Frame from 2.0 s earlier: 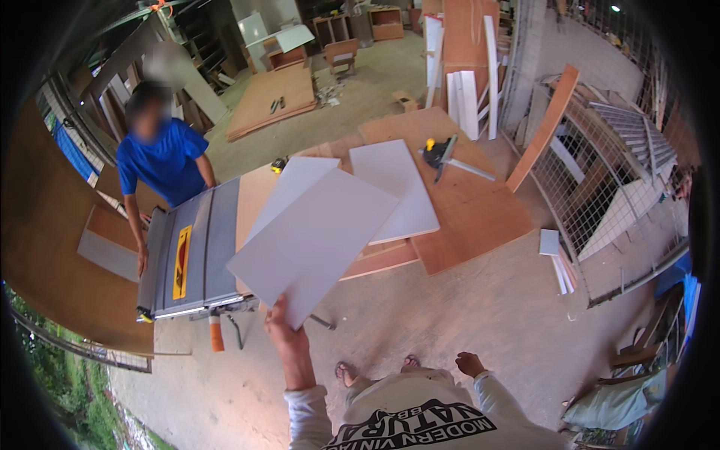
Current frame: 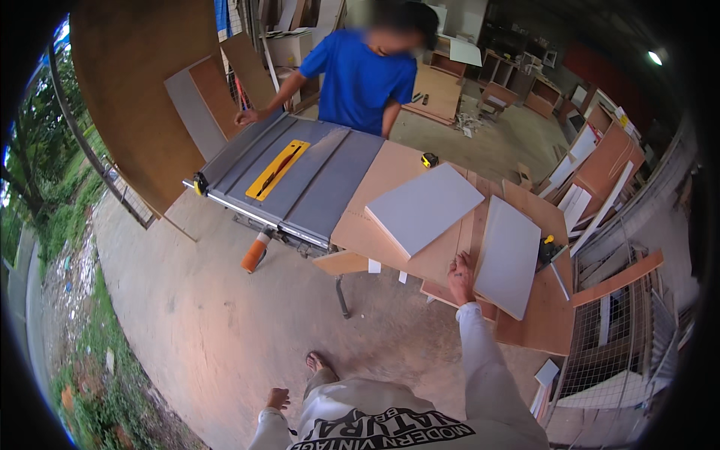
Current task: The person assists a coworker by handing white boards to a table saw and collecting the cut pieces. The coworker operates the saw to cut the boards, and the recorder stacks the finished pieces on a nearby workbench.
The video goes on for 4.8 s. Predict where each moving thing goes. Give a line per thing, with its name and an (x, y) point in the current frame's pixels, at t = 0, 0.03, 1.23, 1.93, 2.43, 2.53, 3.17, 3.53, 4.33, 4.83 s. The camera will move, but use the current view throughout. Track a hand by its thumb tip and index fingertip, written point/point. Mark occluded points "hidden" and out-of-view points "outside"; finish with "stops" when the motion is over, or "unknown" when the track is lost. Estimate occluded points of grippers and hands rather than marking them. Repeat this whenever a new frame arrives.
left hand: (286, 390)/(287, 393) (286, 385)/(288, 387) (281, 370)/(281, 370) stops

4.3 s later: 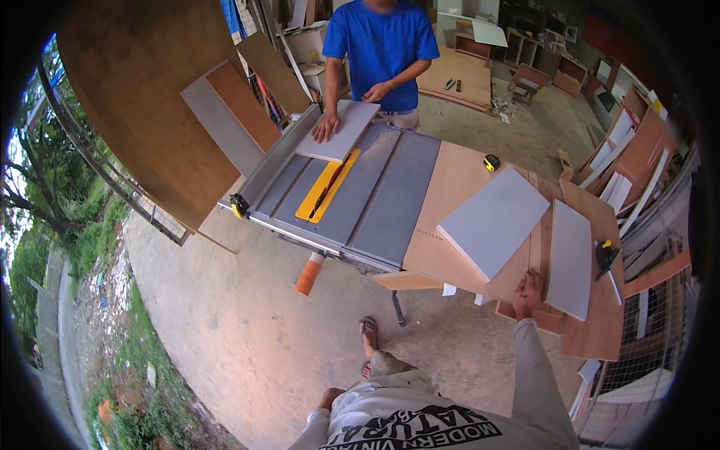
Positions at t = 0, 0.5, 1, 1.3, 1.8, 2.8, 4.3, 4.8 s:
white laminated board: (339, 130) (339, 130) (339, 130) (339, 130) (339, 130) (339, 130) (339, 130) (320, 164)
left hand: (344, 398)/(348, 391) (346, 397)/(345, 395) (344, 397)/(347, 391) (345, 397)/(345, 392) (346, 396)/(349, 392) (346, 397)/(346, 394) (260, 244)/(268, 251) (269, 234)/(277, 234)

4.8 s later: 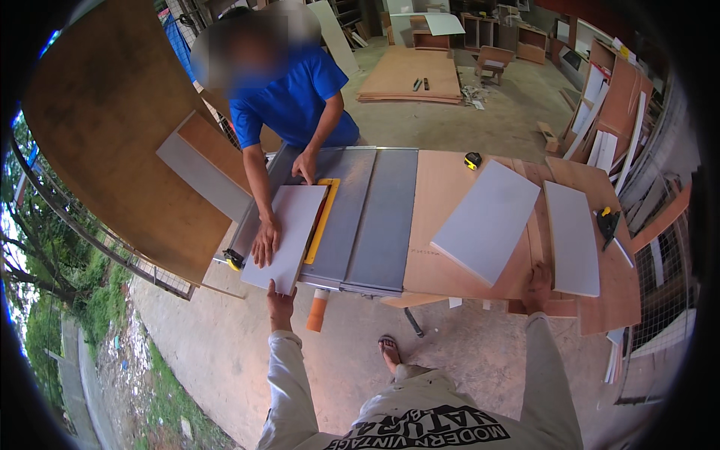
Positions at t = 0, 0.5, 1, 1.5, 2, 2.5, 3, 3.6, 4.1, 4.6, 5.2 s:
white laminated board: (287, 236) (284, 243) (282, 248) (280, 255) (277, 266) (261, 313) (316, 381) (365, 376) (427, 365) (509, 330) (558, 269)
stack of white boards: (486, 220) (486, 220) (486, 220) (486, 220) (486, 220) (486, 220) (486, 220) (485, 218) (466, 211) stops
left hand: (269, 280)/(278, 277) (271, 286)/(275, 280) (271, 292)/(274, 287) (270, 298)/(273, 293) (269, 308)/(271, 303) (262, 356)/(262, 350) (323, 439)/(312, 433) (352, 441)/(331, 433) (357, 433)/(347, 415) (386, 399)/(387, 383) (486, 339)/(485, 325)
right hand: (533, 272)/(535, 267) (531, 272)/(534, 266) (533, 272)/(534, 267) (534, 272)/(535, 267) (534, 271)/(536, 265) (532, 270)/(534, 264) (531, 269)/(533, 264) (507, 231)/(515, 227) (477, 232)/(487, 224) (539, 280)/(528, 281) (533, 335)/(519, 337)

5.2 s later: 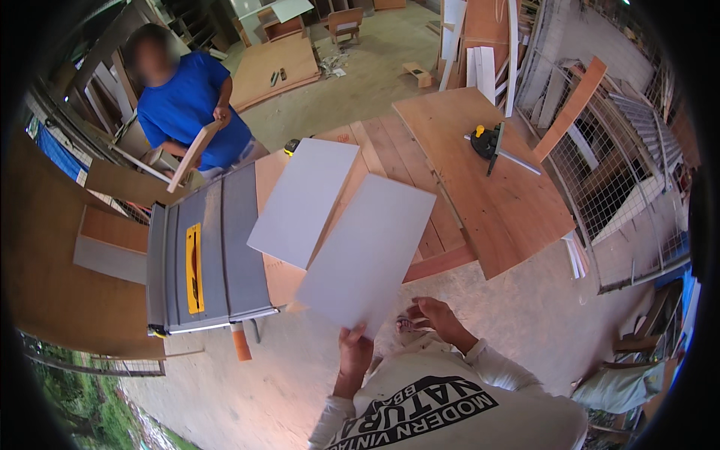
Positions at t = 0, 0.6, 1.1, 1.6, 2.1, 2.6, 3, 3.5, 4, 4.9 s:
white laminated board: (368, 253) (410, 226) (432, 210) (422, 215) (414, 205) (398, 194) (406, 191) (417, 188) (422, 205) (419, 191)
left hand: (364, 326)/(363, 310) (402, 281)/(375, 259) (463, 303)/(438, 267) (391, 293)/(381, 271) (376, 302)/(387, 292) (412, 304)/(381, 253) (446, 309)/(430, 260) (392, 243)/(376, 220) (387, 226)/(390, 215) (356, 407)/(359, 410)
right hand: (425, 299)/(414, 303) (460, 258)/(447, 246) (476, 279)/(452, 277) (471, 261)/(455, 232) (418, 262)/(418, 246) (447, 236)/(419, 240) (436, 238)/(408, 251) (460, 218)/(449, 210) (460, 213)/(457, 211) (359, 227)/(357, 216)

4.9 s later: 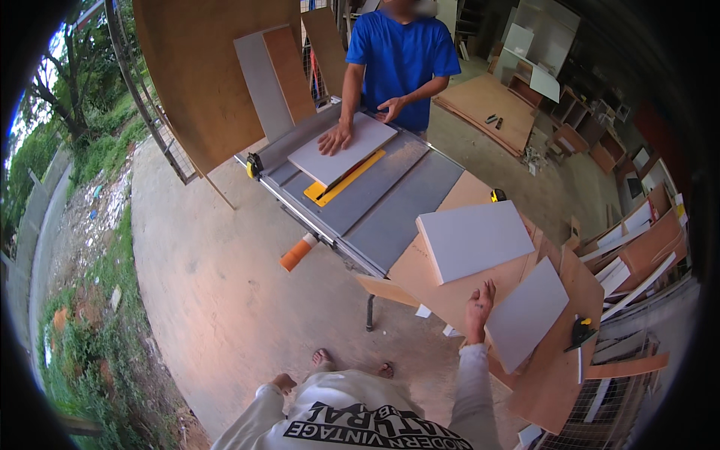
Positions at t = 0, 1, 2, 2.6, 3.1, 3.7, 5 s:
white laminated board: (342, 148) (342, 148) (342, 148) (305, 175) (300, 178) (294, 184) (220, 268)
left hand: (296, 383)/(293, 387) (288, 376)/(289, 374) (278, 308)/(282, 311) (266, 208)/(276, 211) (267, 208)/(275, 206) (262, 213)/(269, 210) (189, 317)/(193, 308)

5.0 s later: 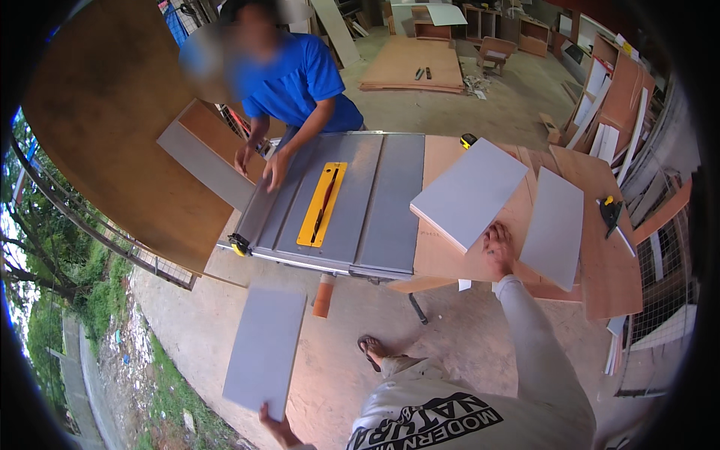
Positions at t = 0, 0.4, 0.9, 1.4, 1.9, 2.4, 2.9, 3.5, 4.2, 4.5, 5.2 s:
white laminated board: (266, 350) (300, 444) (338, 415) (485, 324) (534, 256) (554, 228) stops
left hand: (263, 405)/(262, 396) outside outside (412, 413)/(401, 385) (518, 306)/(511, 291) (518, 295)/(508, 303) (412, 426)/(407, 431) (367, 392)/(369, 394) (376, 402)/(375, 403) (377, 389)/(377, 392) (379, 399)/(378, 399)
right hand: (488, 237)/(492, 226) (484, 237)/(489, 227) (480, 240)/(483, 233) (508, 342)/(501, 347) (542, 350)/(536, 352) (531, 349)/(527, 349) (498, 276)/(499, 262) (488, 249)/(490, 238) (492, 249)/(493, 242) stops

